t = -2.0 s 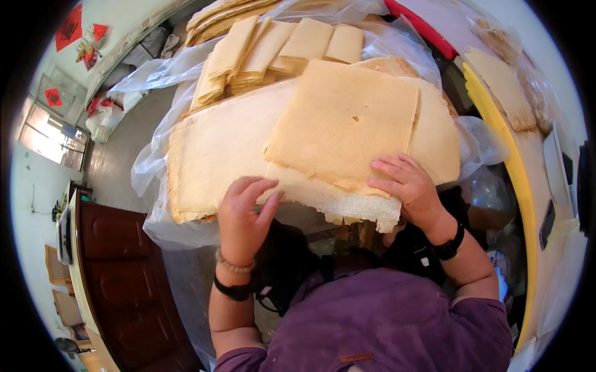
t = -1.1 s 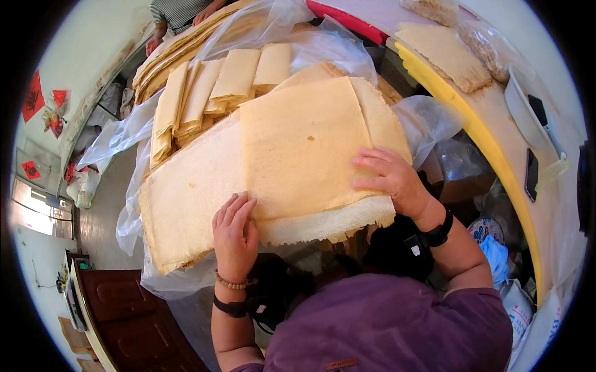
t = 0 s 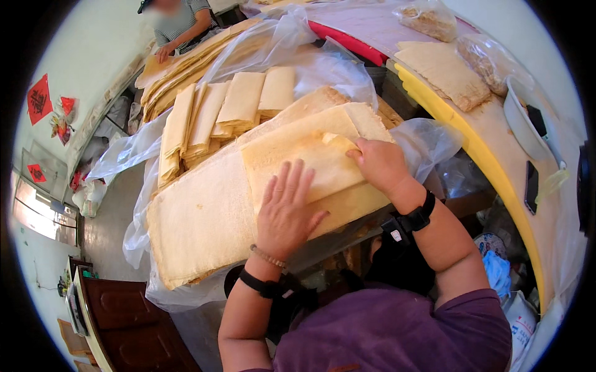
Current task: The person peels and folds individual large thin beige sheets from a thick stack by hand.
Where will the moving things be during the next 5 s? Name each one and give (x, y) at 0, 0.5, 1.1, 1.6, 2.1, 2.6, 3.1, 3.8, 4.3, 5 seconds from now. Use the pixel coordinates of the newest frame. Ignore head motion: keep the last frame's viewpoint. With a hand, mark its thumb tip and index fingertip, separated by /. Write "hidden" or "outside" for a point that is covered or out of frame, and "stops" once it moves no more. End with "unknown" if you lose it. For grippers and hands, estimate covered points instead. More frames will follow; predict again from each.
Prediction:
thin beige sheet: (303, 158) (310, 150) (307, 183) (312, 167) (304, 172) (227, 81) (212, 106) stops
thin beige sheet: (214, 214) (214, 214) (214, 214) (214, 214) (214, 214) (214, 214) (214, 214) (277, 179) stops
left hand: (317, 203)/(305, 165) (327, 209)/(318, 172) (251, 207)/(256, 206) (305, 188)/(288, 156) (305, 207)/(289, 173) (202, 124)/(206, 95) (293, 163)/(289, 134) (347, 197)/(352, 174) (350, 203)/(354, 176) (353, 202)/(356, 176)
right hand: (349, 152)/(360, 150) (357, 152)/(365, 129) (366, 161)/(373, 165) (348, 142)/(360, 143) (320, 182)/(315, 158) (374, 122)/(371, 110) (410, 109)/(398, 108) (403, 173)/(386, 168) (392, 174)/(385, 171) (390, 171)/(383, 169)

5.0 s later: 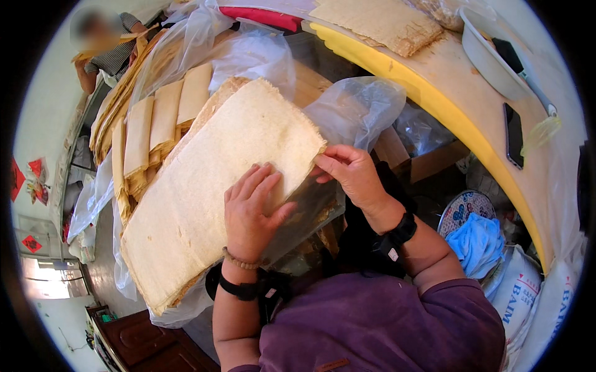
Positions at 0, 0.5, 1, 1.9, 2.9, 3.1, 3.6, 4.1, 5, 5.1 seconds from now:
thin beige sheet: (222, 181) (223, 180) (224, 181) (206, 191) (205, 172) (207, 171) (209, 186) (209, 187) (229, 170) (229, 171)
left hand: (283, 200)/(277, 173) (300, 156)/(299, 148) (286, 151)/(284, 149) (243, 138)/(245, 130) (159, 177)/(151, 154) (171, 178)/(165, 158) (174, 186)/(165, 163) (165, 175)/(161, 160) (204, 190)/(206, 187) (202, 187)/(205, 185)
right hand: (316, 157)/(311, 154) (311, 159)/(313, 156) (313, 149)/(312, 152) (291, 151)/(290, 137) (241, 141)/(247, 112) (248, 140)/(249, 117) (241, 172)/(241, 155) (244, 163)/(241, 159) (237, 188)/(226, 149) (236, 185)/(227, 149)

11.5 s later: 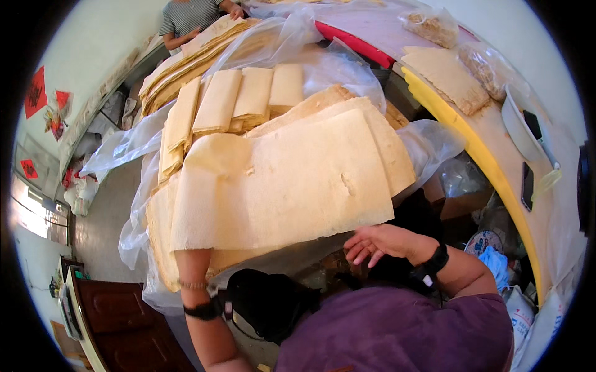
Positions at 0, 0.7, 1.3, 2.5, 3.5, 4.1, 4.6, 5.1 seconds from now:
thin beige sheet: (279, 186) (317, 175) (268, 210) (311, 172) (335, 132) (288, 206) (277, 188) (276, 186)
left hand: (206, 231)/(193, 211) (144, 220)/(145, 208) (180, 288)/(174, 279) (291, 200)/(293, 173) (265, 241)/(252, 215) (293, 298)/(275, 251) (246, 223)/(231, 214) (272, 227)/(264, 206)
right hand: (356, 231)/(345, 247) (387, 167)/(366, 178) (391, 194)/(363, 217) (386, 183)/(365, 183) (350, 68)/(342, 67) (349, 216)/(330, 214) (316, 163)/(321, 158) (326, 202)/(307, 182)

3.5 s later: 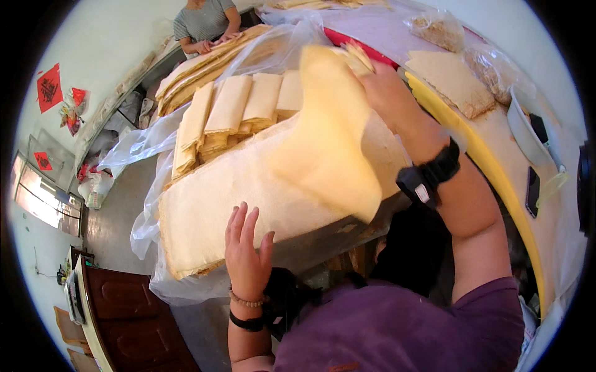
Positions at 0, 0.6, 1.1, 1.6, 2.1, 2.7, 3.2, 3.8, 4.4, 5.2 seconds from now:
thin beige sheet: (331, 135) (287, 200) (281, 185) (281, 182) (285, 199) (279, 198) (277, 180) (204, 101) stops
thin beige sheet: (251, 191) (251, 191) (251, 191) (251, 191) (251, 191) (251, 191) (251, 191) (251, 191) (337, 157) (333, 156)
left hand: (265, 235)/(254, 210) (287, 290)/(272, 243) (251, 218)/(238, 210) (275, 224)/(267, 203) (249, 224)/(247, 214) (309, 226)/(293, 196) (249, 207)/(258, 188) (210, 129)/(199, 123) (348, 188)/(357, 169) (362, 188)/(357, 165)
right hand: (347, 75)/(341, 75) (346, 216)/(328, 213) (319, 165)/(325, 160) (327, 202)/(309, 182) (329, 168)/(334, 163) (297, 177)/(299, 156) (313, 190)/(305, 162) (349, 163)/(345, 149) (404, 148)/(392, 159) (390, 172)/(375, 154)

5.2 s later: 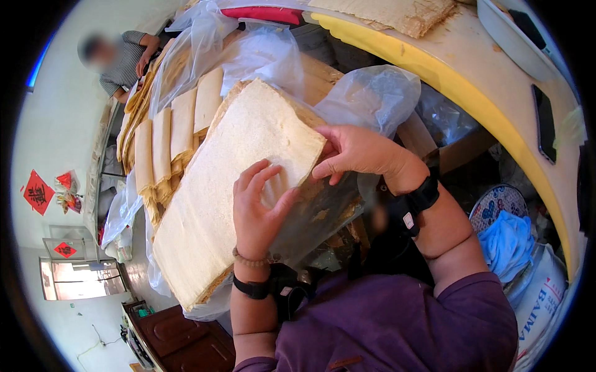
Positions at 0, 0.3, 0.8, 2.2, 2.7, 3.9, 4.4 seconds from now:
thin beige sheet: (231, 186) (231, 184) (230, 184) (221, 176) (220, 169) (196, 200) (200, 226)
left hand: (292, 192)/(277, 170) (293, 186)/(276, 166) (286, 177)/(278, 164) (262, 165)/(258, 142) (242, 175)/(237, 181) (178, 237)/(176, 235) (194, 217)/(183, 204)
right hand: (313, 168)/(298, 144) (303, 177)/(286, 143) (296, 174)/(287, 151) (291, 118)/(297, 116) (275, 106)/(283, 106) (259, 91)/(275, 88) (267, 212)/(251, 191)

